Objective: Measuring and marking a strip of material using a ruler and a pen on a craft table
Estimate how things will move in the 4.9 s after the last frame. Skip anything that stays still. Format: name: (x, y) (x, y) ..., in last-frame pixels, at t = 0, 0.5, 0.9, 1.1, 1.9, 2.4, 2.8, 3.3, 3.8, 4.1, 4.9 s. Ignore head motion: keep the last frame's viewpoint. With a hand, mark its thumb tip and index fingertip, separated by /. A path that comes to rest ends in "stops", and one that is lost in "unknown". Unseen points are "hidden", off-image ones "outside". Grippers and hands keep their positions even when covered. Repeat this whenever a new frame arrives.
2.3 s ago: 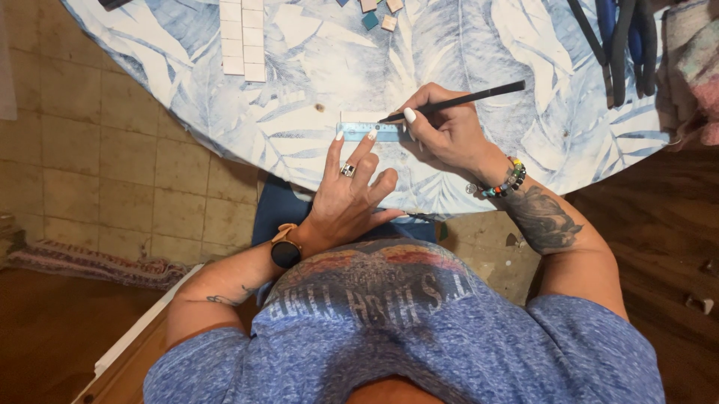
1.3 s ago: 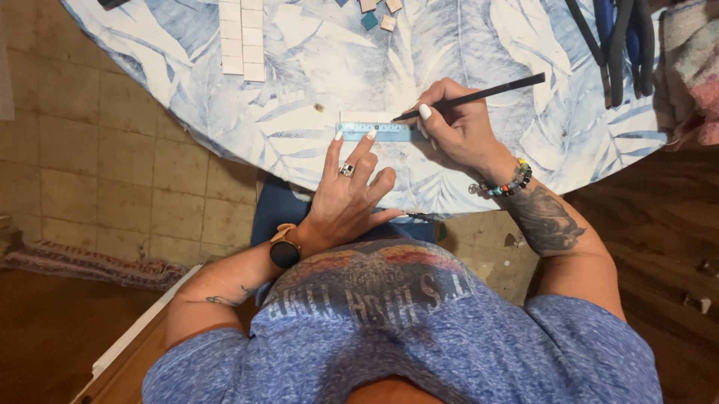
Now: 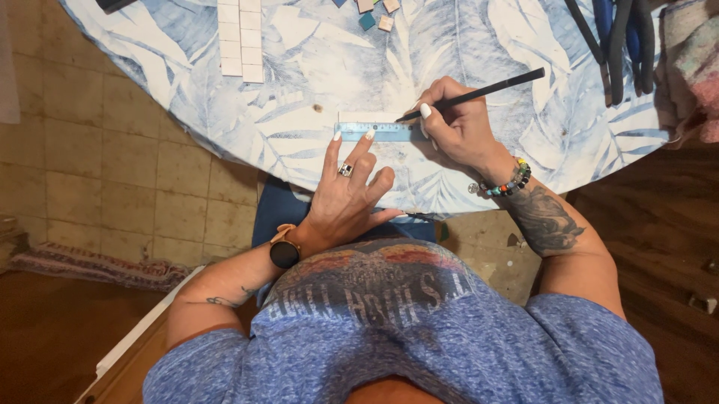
black pen: (471, 97) (469, 98) (468, 98) (468, 98) (452, 129) (537, 167) (584, 151) (545, 123) (543, 128) (535, 131) (454, 140)
translucent blue ruler: (389, 132) (389, 132) (389, 132) (389, 132) (390, 135) (463, 168) (514, 112) (480, 95) (496, 89) (476, 94) (389, 134)
white strip with angled end: (373, 118) (373, 118) (373, 118) (373, 118) (373, 118) (365, 120) (375, 127) (375, 142) (374, 141) (369, 142) (369, 137)
left hand: (399, 212)/(387, 175) (400, 213)/(386, 175) (400, 213)/(386, 175) (400, 212)/(386, 175) (398, 210)/(387, 177) (366, 147)/(354, 107) (389, 150)/(352, 138) (385, 173)/(370, 168) (381, 189)/(381, 102) (381, 185)/(371, 101) (337, 138)/(351, 132)
right hand: (421, 105)/(418, 106) (420, 107)/(417, 108) (420, 107)/(416, 108) (419, 108)/(416, 108) (438, 141)/(441, 122) (514, 166)/(527, 164) (554, 143)/(583, 139) (497, 121)/(541, 109) (497, 118)/(541, 109) (483, 125)/(531, 116) (419, 143)/(447, 137)

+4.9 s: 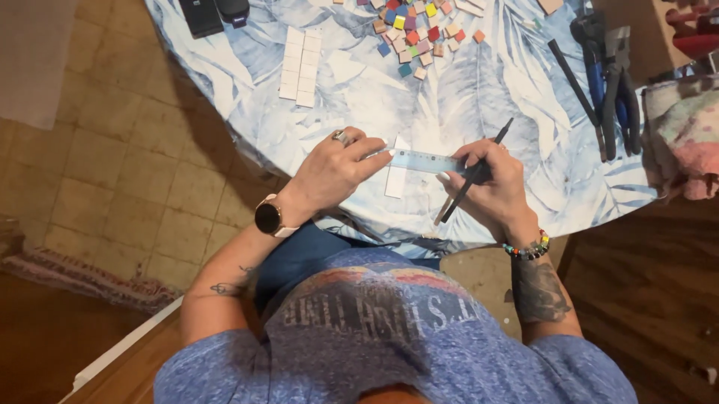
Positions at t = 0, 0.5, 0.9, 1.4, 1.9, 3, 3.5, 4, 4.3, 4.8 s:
black pen: (476, 171) (474, 166) (474, 162) (473, 161) (501, 131) (454, 149) (454, 150) (473, 150) (497, 145) (493, 151)
translucent blue ruler: (420, 162) (419, 157) (421, 154) (422, 154) (419, 152) (408, 153) (408, 153) (413, 154) (413, 159) (410, 168)
right hand: (445, 172)/(471, 168) (443, 168)/(466, 163) (442, 165)/(465, 159) (441, 165)/(464, 158) (486, 135)/(479, 122) (418, 146)/(412, 143) (419, 146)/(414, 143) (438, 147)/(430, 145) (455, 139)/(447, 138) (452, 142)/(446, 142)

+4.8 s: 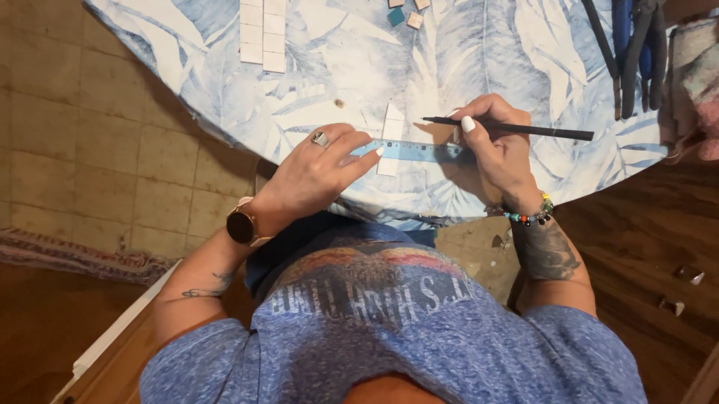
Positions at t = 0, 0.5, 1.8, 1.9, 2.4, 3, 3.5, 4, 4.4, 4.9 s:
black pen: (509, 128) (505, 128) (457, 144) (458, 144) (501, 139) (499, 148) (479, 157) (476, 159) (457, 164) (453, 164)
translucent blue ruler: (410, 151) (409, 151) (402, 151) (402, 151) (409, 155) (401, 169) stops
left hand: (361, 150)/(379, 150) (360, 149)/(378, 150) (361, 151)/(379, 151) (361, 151)/(379, 151) (359, 154)/(376, 154) (353, 169)/(372, 170) stops
right hand: (461, 118)/(451, 116) (454, 121)/(446, 120) (415, 138)/(408, 135) (415, 138)/(408, 135) (449, 134)/(441, 133) (450, 140)/(442, 139) (429, 150)/(422, 150) (427, 152)/(420, 153) (414, 158)/(408, 157) (411, 158)/(406, 157)

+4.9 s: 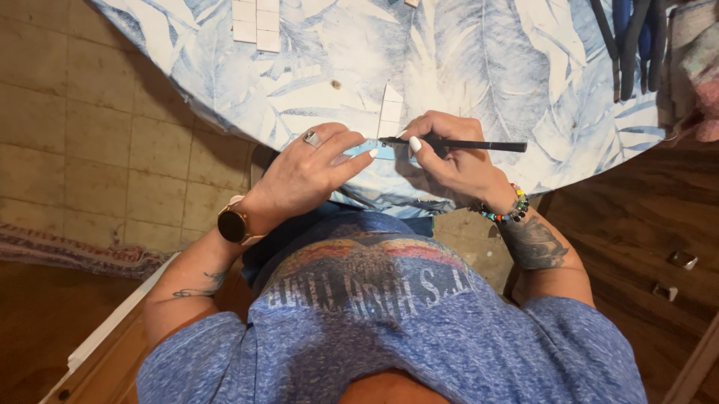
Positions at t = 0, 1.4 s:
black pen: (453, 144) (580, 110)
translucent blue ruler: (397, 153) (547, 61)
left hand: (352, 154)/(370, 154) (409, 145)/(372, 121)
right hand: (410, 138)/(405, 137) (548, 102)/(582, 89)

